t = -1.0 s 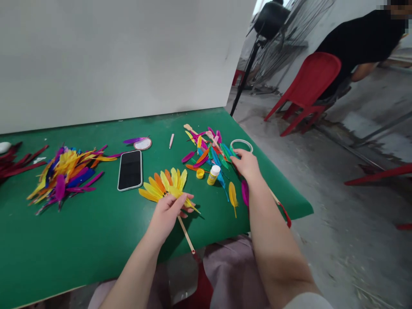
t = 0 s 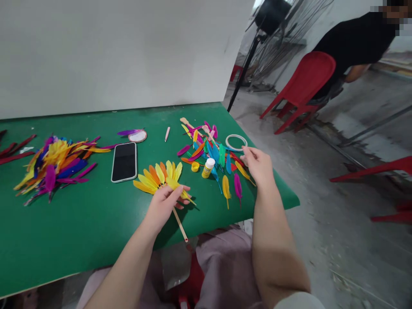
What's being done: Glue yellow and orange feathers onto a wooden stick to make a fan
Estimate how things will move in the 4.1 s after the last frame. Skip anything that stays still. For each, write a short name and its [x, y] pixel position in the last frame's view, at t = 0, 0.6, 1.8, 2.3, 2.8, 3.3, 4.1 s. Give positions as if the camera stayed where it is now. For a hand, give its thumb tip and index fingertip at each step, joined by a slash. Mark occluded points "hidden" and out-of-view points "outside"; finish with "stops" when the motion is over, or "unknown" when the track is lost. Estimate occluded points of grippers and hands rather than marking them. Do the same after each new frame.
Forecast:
yellow feather: [182, 193] [180, 195] [159, 191] [158, 192] [155, 193] [149, 196] [143, 195]
orange-yellow feather: [243, 171] [243, 171] [244, 169] [234, 169] [236, 170] [239, 181] [239, 181]
orange-yellow feather: [226, 187] [226, 187] [226, 187] [226, 187] [226, 187] [221, 186] [191, 188]
left hand: [186, 185]/[190, 189] [182, 186]/[184, 188] [164, 186]/[166, 185] [164, 185]/[166, 185] [160, 188]/[159, 184] [156, 189]/[152, 184] [150, 187]/[148, 189]

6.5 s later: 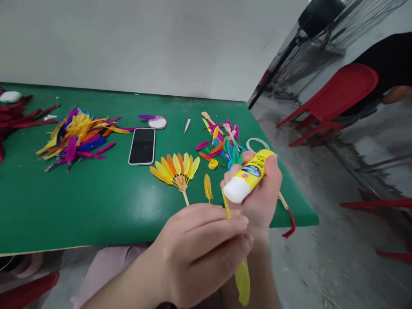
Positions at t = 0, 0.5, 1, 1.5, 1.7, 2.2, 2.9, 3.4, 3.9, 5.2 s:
yellow glue stick: [250, 176] [267, 181] [277, 179] [239, 171] [243, 174] [228, 176] [234, 178] [230, 201] [224, 206] [225, 185]
yellow feather: [239, 262] [238, 263] [235, 265] [155, 181] [157, 185] [161, 185] [189, 197] [205, 195] [197, 205] hidden
left hand: [246, 249]/[255, 227] [242, 251]/[251, 229] [239, 253]/[252, 245] [158, 175]/[159, 178] [161, 181]/[156, 176] [164, 182]/[155, 175] [182, 204]/[191, 203] [193, 218]/[209, 212] [196, 191]/[200, 195] [197, 199]/[201, 188]
right hand: [273, 152]/[247, 160] [297, 171]/[266, 167] [303, 169]/[276, 166] [242, 173]/[247, 172] [247, 174]/[240, 175] [217, 181]/[224, 173] [232, 178]/[235, 174] [228, 185]/[216, 188] [213, 197]/[203, 190] [238, 175]/[222, 180]

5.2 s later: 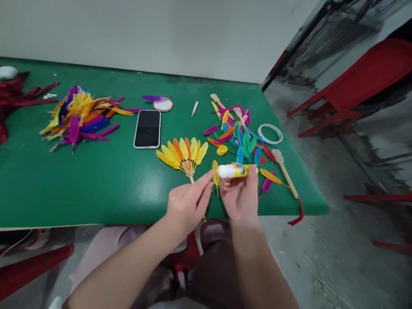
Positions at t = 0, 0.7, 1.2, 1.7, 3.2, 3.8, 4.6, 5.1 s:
yellow glue stick: [237, 172] [226, 174] stops
right hand: [255, 160]/[234, 166] [236, 161]/[223, 174] [235, 162]/[223, 174] stops

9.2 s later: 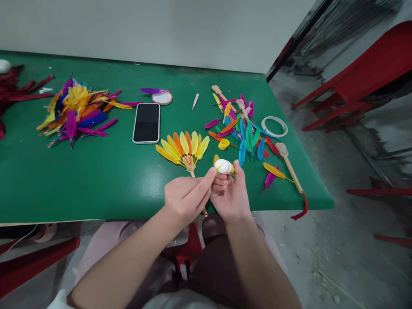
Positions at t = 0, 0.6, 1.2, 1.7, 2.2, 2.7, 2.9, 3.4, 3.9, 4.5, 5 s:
yellow glue stick: [225, 167] [226, 168] [249, 173] [242, 183] [246, 184] [251, 175] [236, 169] [226, 173] stops
yellow feather: [217, 169] [205, 171] [195, 173] [193, 177] [194, 180] [195, 185] [195, 181] [216, 169] [219, 172] stops
left hand: [207, 183]/[220, 168] [205, 181]/[218, 166] [205, 168]/[207, 162] [207, 173]/[209, 165] [208, 174]/[211, 165] [208, 181]/[214, 167] [204, 180]/[211, 166] [208, 180]/[218, 168] [207, 182]/[221, 173] [205, 181]/[219, 171] [204, 184]/[221, 174]
right hand: [233, 156]/[222, 167] [234, 156]/[224, 169] [251, 168]/[246, 166] [228, 179]/[242, 171] [238, 180]/[248, 172] [257, 171]/[249, 166] [252, 157]/[232, 166] [237, 155]/[226, 176] stops

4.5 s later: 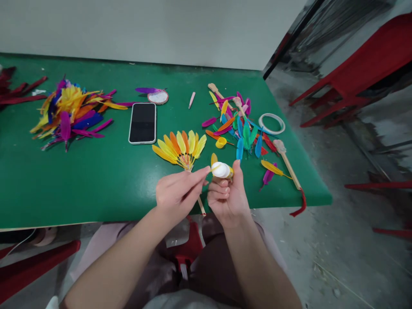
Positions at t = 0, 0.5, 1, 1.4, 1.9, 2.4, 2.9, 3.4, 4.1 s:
yellow glue stick: [223, 171] [223, 170] [222, 170] [221, 170] [226, 164] [241, 162] [245, 162] [238, 156] [236, 156]
yellow feather: [214, 169] [215, 172] [215, 171] [221, 180] [178, 175] [173, 168] [175, 170] [171, 169] [170, 170]
left hand: [201, 180]/[214, 170] [200, 183]/[216, 172] [199, 181]/[214, 172] [201, 187]/[216, 179] [190, 167]/[192, 157] [187, 161]/[187, 160] [173, 171]/[175, 169] [165, 169]/[169, 171] [165, 167]/[167, 170]
right hand: [235, 152]/[223, 174] [234, 153]/[224, 175] [231, 157]/[223, 174] [229, 160]/[222, 173] [238, 164]/[224, 161] [256, 162]/[243, 157] [234, 162]/[238, 154] [226, 157]/[234, 151] [176, 172]/[174, 172]

